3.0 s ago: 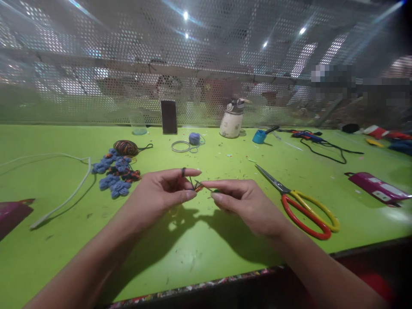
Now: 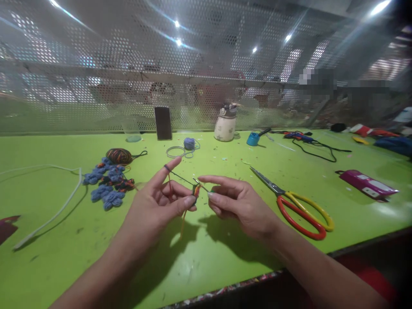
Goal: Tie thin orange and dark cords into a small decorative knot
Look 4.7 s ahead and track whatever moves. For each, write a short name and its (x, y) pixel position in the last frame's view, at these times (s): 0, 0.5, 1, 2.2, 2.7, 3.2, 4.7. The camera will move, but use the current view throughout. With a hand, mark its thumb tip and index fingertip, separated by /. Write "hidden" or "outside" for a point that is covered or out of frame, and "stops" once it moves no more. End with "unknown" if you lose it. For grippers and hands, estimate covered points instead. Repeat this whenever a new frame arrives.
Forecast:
small knotted piece of orange and dark cord: (195, 192) (192, 194) (195, 203) (193, 196) (194, 197) (192, 200) (193, 206)
left hand: (199, 196)/(179, 159) (195, 193)/(182, 167) (197, 205)/(189, 165) (195, 192)/(193, 175) (194, 196)/(192, 174) (192, 199)/(195, 181) (191, 207)/(198, 209)
right hand: (208, 197)/(197, 181) (208, 197)/(197, 184) (204, 203)/(193, 195) (208, 196)/(196, 186) (206, 196)/(196, 186) (210, 201)/(196, 192) (223, 215)/(199, 210)

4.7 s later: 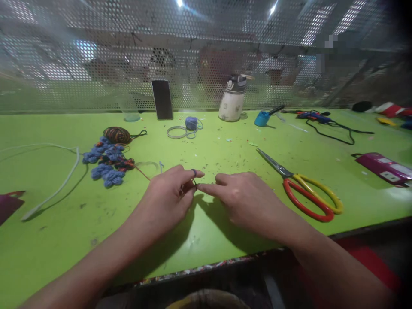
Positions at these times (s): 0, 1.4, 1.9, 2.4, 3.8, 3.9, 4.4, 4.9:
small knotted piece of orange and dark cord: (194, 185) (179, 179) (184, 179) (188, 179) (187, 173) (189, 172) (190, 174) (191, 177)
dark-handled crochet hook: hidden (208, 184) (211, 182) (211, 177) (216, 176) (216, 177) (212, 177) (209, 178)
left hand: (191, 186)/(199, 189) (184, 180)/(187, 174) (186, 179)/(184, 169) (189, 179)/(197, 164) (189, 173)/(195, 158) (190, 171)/(193, 159) (194, 177)/(194, 151) (195, 180)/(195, 150)
right hand: (225, 195)/(200, 190) (217, 189)/(190, 182) (208, 189)/(193, 178) (209, 181)/(194, 170) (209, 180)/(195, 167) (208, 181)/(194, 168) (208, 183)/(193, 172) (204, 184)/(193, 176)

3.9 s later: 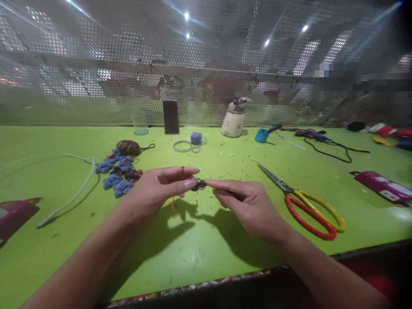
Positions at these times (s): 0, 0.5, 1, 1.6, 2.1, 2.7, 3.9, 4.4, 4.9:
small knotted piece of orange and dark cord: (198, 185) (198, 187) (198, 189) (199, 189) (204, 185) (203, 188) (199, 188) (201, 188) (204, 193)
dark-handled crochet hook: (221, 190) (218, 190) (214, 191) (211, 193) (214, 184) (217, 186) (218, 188) (219, 190) (214, 190)
left hand: (199, 184)/(201, 172) (202, 190)/(201, 165) (202, 193)/(202, 164) (193, 194)/(210, 172) (207, 185)/(202, 160) (206, 188)/(203, 167) (200, 191)/(196, 187) (206, 191)/(199, 161) (210, 196)/(189, 153)
right hand: (215, 194)/(202, 182) (214, 196)/(201, 185) (211, 197)/(200, 188) (206, 199)/(199, 193) (215, 190)/(208, 177) (216, 192)/(206, 181) (228, 192)/(212, 187) (218, 196)/(210, 188) (214, 195)/(200, 180)

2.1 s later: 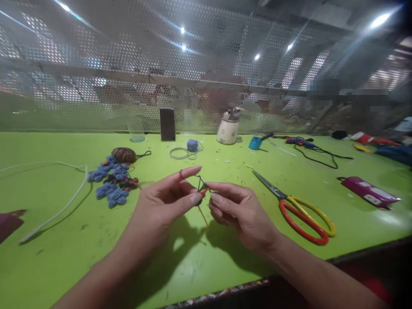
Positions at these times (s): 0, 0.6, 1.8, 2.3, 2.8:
left hand: (204, 193)/(199, 169) (204, 197)/(200, 176) (198, 200)/(194, 196) (203, 200)/(196, 169) (208, 205)/(186, 162)
right hand: (213, 198)/(205, 186) (213, 201)/(204, 190) (225, 200)/(209, 196) (215, 204)/(207, 197) (211, 203)/(198, 189)

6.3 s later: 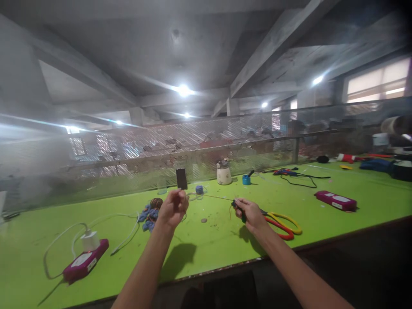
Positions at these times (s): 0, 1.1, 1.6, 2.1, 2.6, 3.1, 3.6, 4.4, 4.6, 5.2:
small knotted piece of orange and dark cord: (234, 204) (212, 200) (201, 206) (203, 204) (203, 206) (201, 206) (201, 208) (202, 211) (202, 210) (200, 203)
dark-handled crochet hook: (242, 212) (220, 206) (210, 210) (211, 210) (210, 210) (209, 212) (209, 208) (208, 208) (208, 208) (211, 208)
left hand: (189, 192)/(189, 190) (189, 196)/(191, 195) (195, 206)/(192, 196) (197, 204)/(197, 211) (194, 197)/(199, 198) (203, 210)/(202, 198) (202, 212)/(200, 195) (202, 215)/(199, 193) (202, 215)/(201, 192) (201, 207)/(200, 198)
right hand: (234, 197)/(231, 195) (210, 192)/(209, 190) (201, 200)/(203, 204) (204, 200)/(205, 202) (202, 200)/(206, 203) (201, 203)/(203, 205) (204, 208)/(201, 204) (207, 210)/(200, 206) (207, 210)/(200, 206) (204, 205)/(200, 197)

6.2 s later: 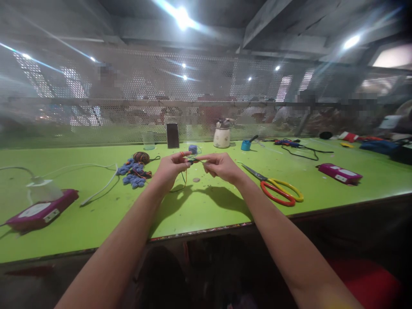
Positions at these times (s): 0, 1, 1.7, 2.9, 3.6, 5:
small knotted piece of orange and dark cord: (191, 160) (194, 162) (191, 167) (193, 172) (193, 163) (188, 168)
dark-handled crochet hook: (203, 162) (204, 162) (206, 167) hidden (199, 167) (198, 169)
left hand: (193, 165)/(194, 155) (195, 166)/(195, 153) (194, 168)/(195, 160) (192, 174)/(197, 166) (193, 156)/(192, 154) (188, 169)/(192, 163)
right hand: (203, 165)/(194, 159) (205, 165)/(195, 161) (207, 168)/(197, 167) (204, 177)/(197, 177) (196, 166)/(193, 162) (201, 172)/(191, 168)

